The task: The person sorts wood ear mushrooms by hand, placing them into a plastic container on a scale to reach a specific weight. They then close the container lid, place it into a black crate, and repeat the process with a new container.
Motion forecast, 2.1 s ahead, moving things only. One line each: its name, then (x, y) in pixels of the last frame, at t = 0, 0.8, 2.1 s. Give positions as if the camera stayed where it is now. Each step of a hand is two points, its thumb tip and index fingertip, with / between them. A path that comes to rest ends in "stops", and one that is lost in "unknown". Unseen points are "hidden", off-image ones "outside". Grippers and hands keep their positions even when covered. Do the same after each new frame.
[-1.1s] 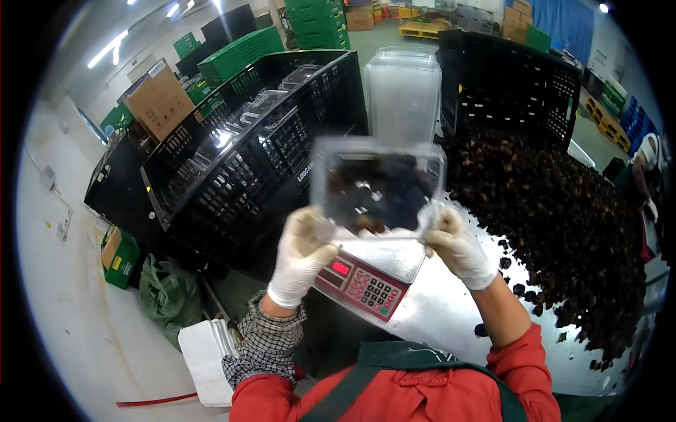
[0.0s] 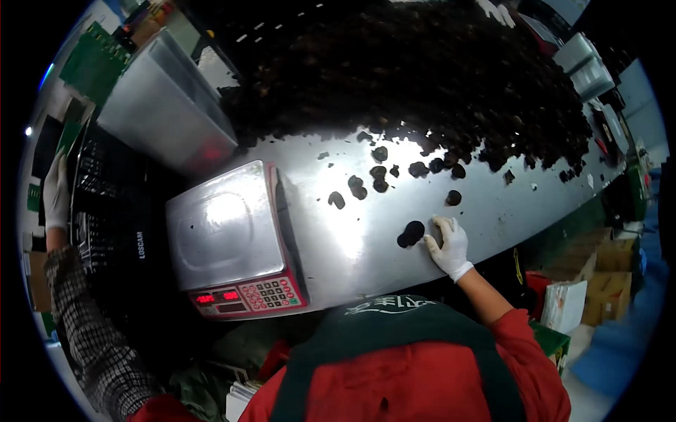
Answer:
empty clear clamshell container: hidden (84, 69) (236, 234)
dark wood ear mushroom: (411, 233) (411, 233) (422, 206)
small bunch of wood ear mushrooms: (356, 188) (356, 188) (384, 175)
left hand: (61, 159)/(60, 147) (85, 113)/(79, 115) (385, 174)/(380, 166)
right hand: (428, 236)/(435, 220) (430, 233)/(435, 221) (427, 206)/(424, 190)

